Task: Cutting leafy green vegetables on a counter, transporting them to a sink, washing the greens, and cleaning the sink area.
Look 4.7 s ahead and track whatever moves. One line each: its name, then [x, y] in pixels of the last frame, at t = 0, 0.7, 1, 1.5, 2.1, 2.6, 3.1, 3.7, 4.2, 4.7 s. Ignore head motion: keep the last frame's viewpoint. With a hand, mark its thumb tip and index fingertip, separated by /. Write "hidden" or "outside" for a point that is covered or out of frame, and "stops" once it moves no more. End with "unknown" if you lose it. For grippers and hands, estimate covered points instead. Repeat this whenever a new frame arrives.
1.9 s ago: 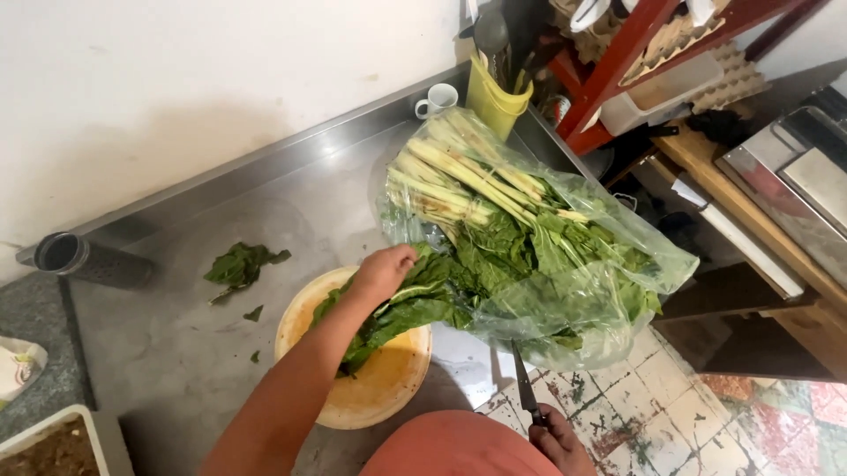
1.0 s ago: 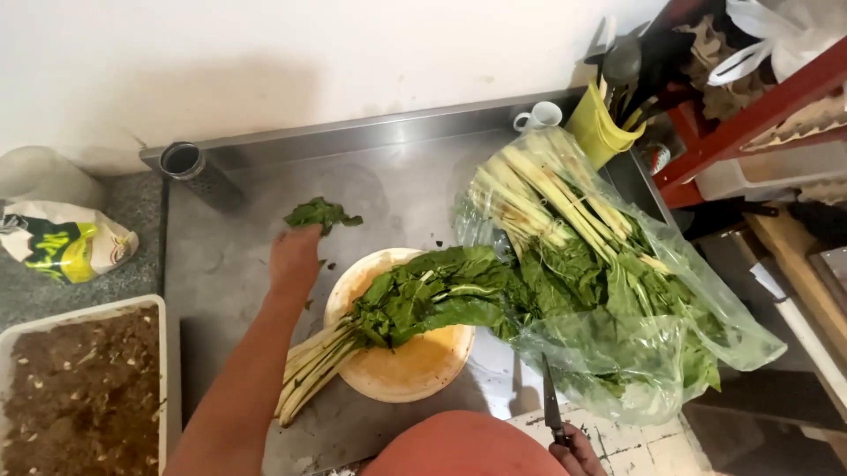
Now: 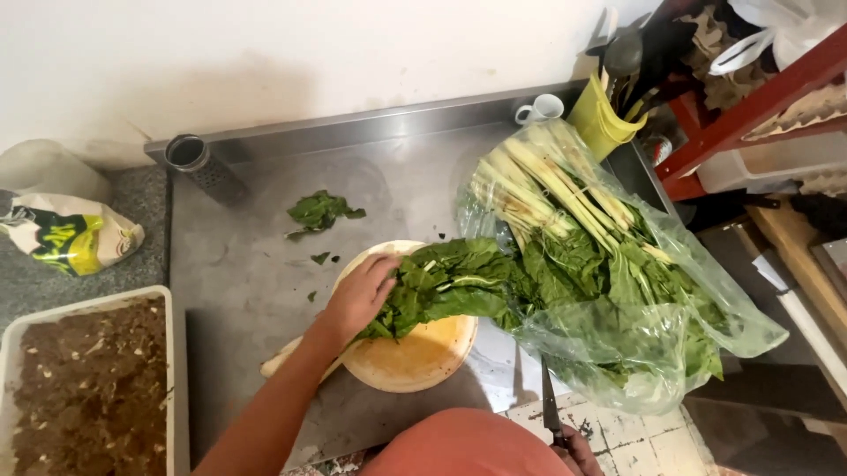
bunch of chard: [404, 301] [404, 301] [404, 301] [404, 301] [409, 296] [414, 296] [417, 294] [421, 294] [419, 297] [406, 301]
black-handled kitchen knife: [551, 407] [543, 399] [548, 400] [548, 408] [520, 366] [445, 308] [454, 320] [454, 319] [462, 328] [504, 356]
small torn leaf scrap: hidden [350, 299] [314, 252] [306, 237] stops
left hand: [392, 278]/[401, 263] [341, 303]/[353, 295] [302, 245]/[311, 241] [426, 312]/[437, 278] [397, 277]/[400, 282] [410, 291]/[421, 269] [418, 292]/[408, 280] [419, 316]/[420, 277] [411, 290]/[402, 286] [335, 222]/[338, 198]
right hand: [557, 447]/[553, 427] [554, 438]/[549, 420] [555, 439]/[553, 421] [558, 445]/[552, 428] [525, 402]/[517, 385] [459, 340]/[453, 307] [479, 356]/[462, 324] [476, 357]/[464, 324] [484, 360]/[471, 333] [518, 390]/[507, 356]

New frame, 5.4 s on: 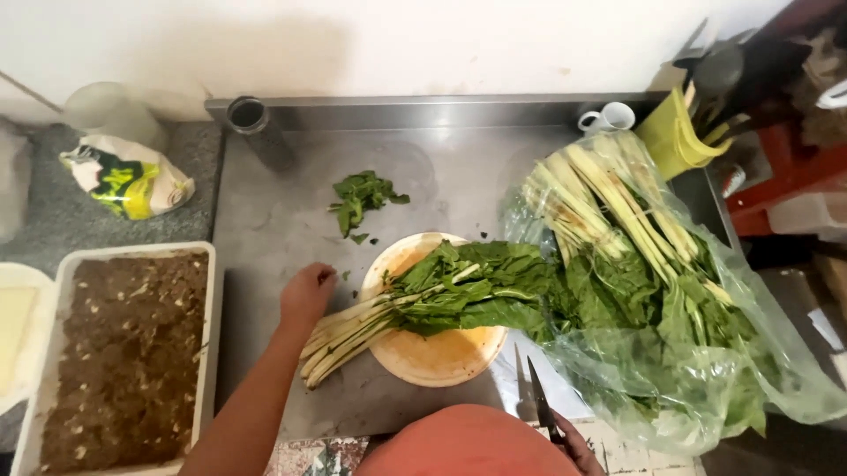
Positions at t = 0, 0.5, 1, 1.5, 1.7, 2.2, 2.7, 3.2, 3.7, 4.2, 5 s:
bunch of chard: [430, 297] [430, 297] [432, 291] [447, 255] [453, 239] [496, 196] [513, 230] [492, 273] [495, 275] [504, 275] [504, 275]
black-handled kitchen knife: [543, 403] [553, 414] [543, 406] [548, 414] [549, 415] [525, 383] [597, 288] [525, 376] [433, 325] [428, 320] [416, 307]
left hand: [336, 277]/[333, 274] [381, 285]/[382, 278] [368, 338]/[368, 304] [372, 333]/[384, 305] [378, 325]/[404, 306] [414, 281]/[444, 263] [424, 298]/[432, 254] [398, 336]/[391, 280] [413, 347]/[402, 305] stops
right hand: [554, 445]/[550, 411] [572, 455]/[567, 424] [559, 447]/[555, 420] [561, 452]/[558, 424] [564, 456]/[562, 427] [537, 421]/[534, 390] [595, 316]/[596, 292] [546, 414]/[539, 399] [444, 361]/[444, 351] [436, 365]/[443, 361] [440, 382]/[439, 339]

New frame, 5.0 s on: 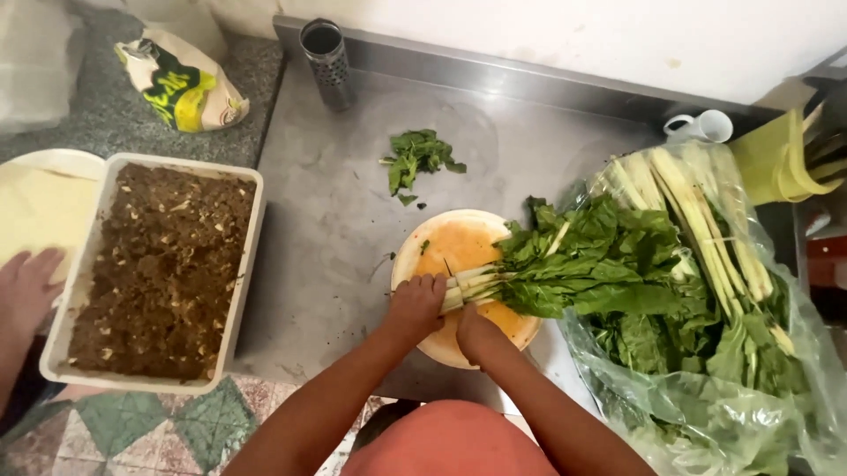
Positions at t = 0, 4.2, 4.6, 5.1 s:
bunch of chard: [543, 271] [501, 244] [515, 242] [493, 235]
black-handled kitchen knife: [457, 288] [575, 460] [570, 370] [572, 375]
left hand: [437, 318]/[439, 280] [453, 294]/[440, 269] [466, 278]/[480, 261] [442, 256]/[464, 240]
right hand: [469, 369]/[474, 326] [551, 472]/[554, 465] [559, 400]/[565, 385] [560, 404]/[563, 391]

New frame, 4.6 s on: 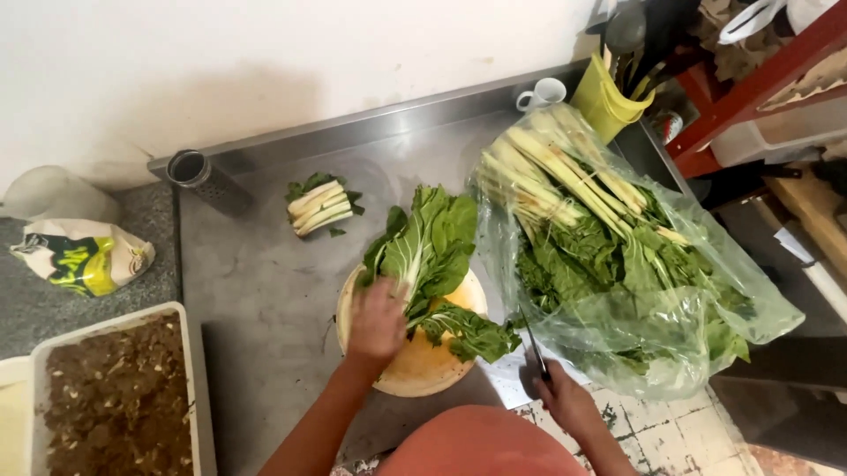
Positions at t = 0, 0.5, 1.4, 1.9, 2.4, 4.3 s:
bunch of chard: [421, 264] [409, 265] [408, 271] [411, 259] [410, 269] outside
black-handled kitchen knife: [536, 350] [536, 354] [541, 372] [522, 348] [517, 342] hidden
loose chard leaf: [476, 335] [476, 335] [476, 335] [434, 265] hidden hidden
left hand: [401, 314]/[407, 292] [379, 303]/[392, 280] [344, 254]/[357, 237] [419, 268]/[414, 269] [372, 320]/[364, 317] outside
right hand: [537, 382]/[539, 366] [536, 386]/[537, 372] [539, 406]/[540, 391] [529, 383]/[534, 363] [521, 369]/[528, 347] unknown

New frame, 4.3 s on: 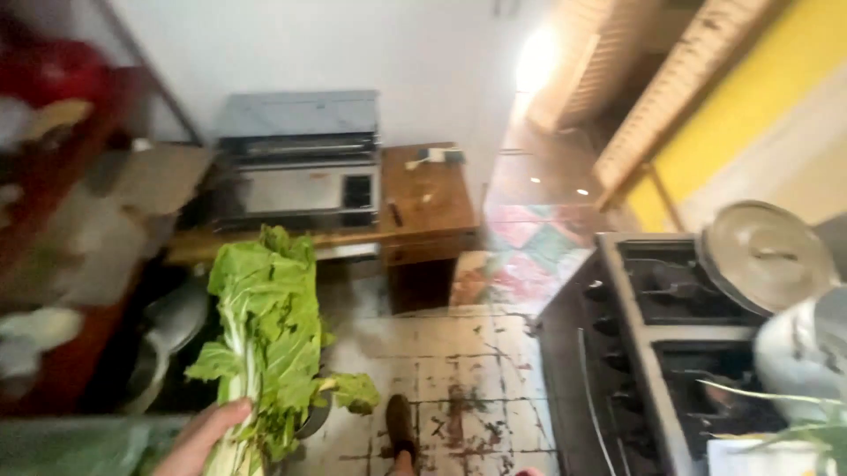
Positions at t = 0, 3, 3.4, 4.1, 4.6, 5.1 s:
bunch of chard: [265, 350] outside outside outside [361, 17] [360, 72]
left hand: [239, 414]/[253, 401] outside outside outside outside [366, 35]/[374, 49]

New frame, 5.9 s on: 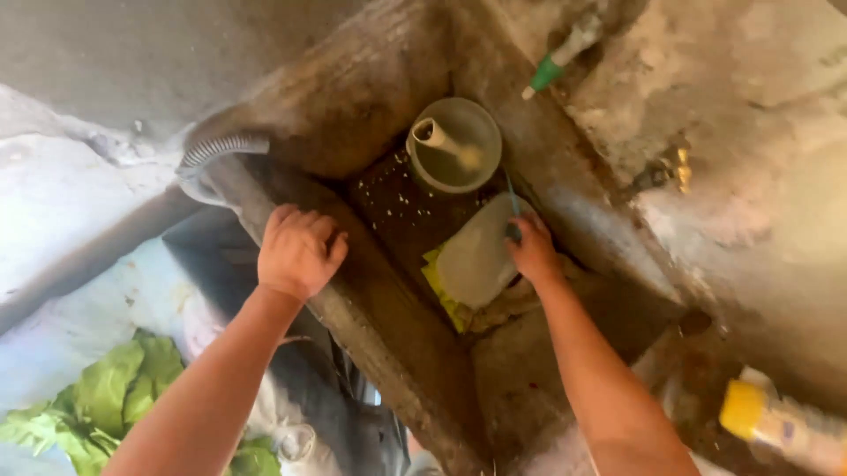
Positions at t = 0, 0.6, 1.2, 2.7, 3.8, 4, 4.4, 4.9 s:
bunch of chard: [112, 410] [112, 410] [112, 410] [112, 410] [112, 410] [112, 410] [112, 410] outside
clear rectangular plastic container: [482, 251] [487, 273] [491, 288] [508, 284] [505, 298] [513, 290] [537, 272] [314, 267]
small blue brush: [513, 218] [513, 218] [523, 261] [404, 252] [404, 252] [404, 252] [404, 252] hidden
left hand: [346, 244]/[330, 242] [338, 249]/[328, 253] [335, 250]/[327, 256] [336, 250]/[326, 256] [337, 249]/[325, 256] [340, 254]/[329, 255] [309, 268]/[304, 244] [237, 432]/[245, 402]
right hand: [507, 245]/[514, 226] [524, 251]/[533, 232] [537, 274]/[539, 256] [560, 266]/[560, 253] [557, 279]/[567, 263] [579, 288]/[588, 269] [590, 328]/[589, 304] [375, 297]/[396, 260]

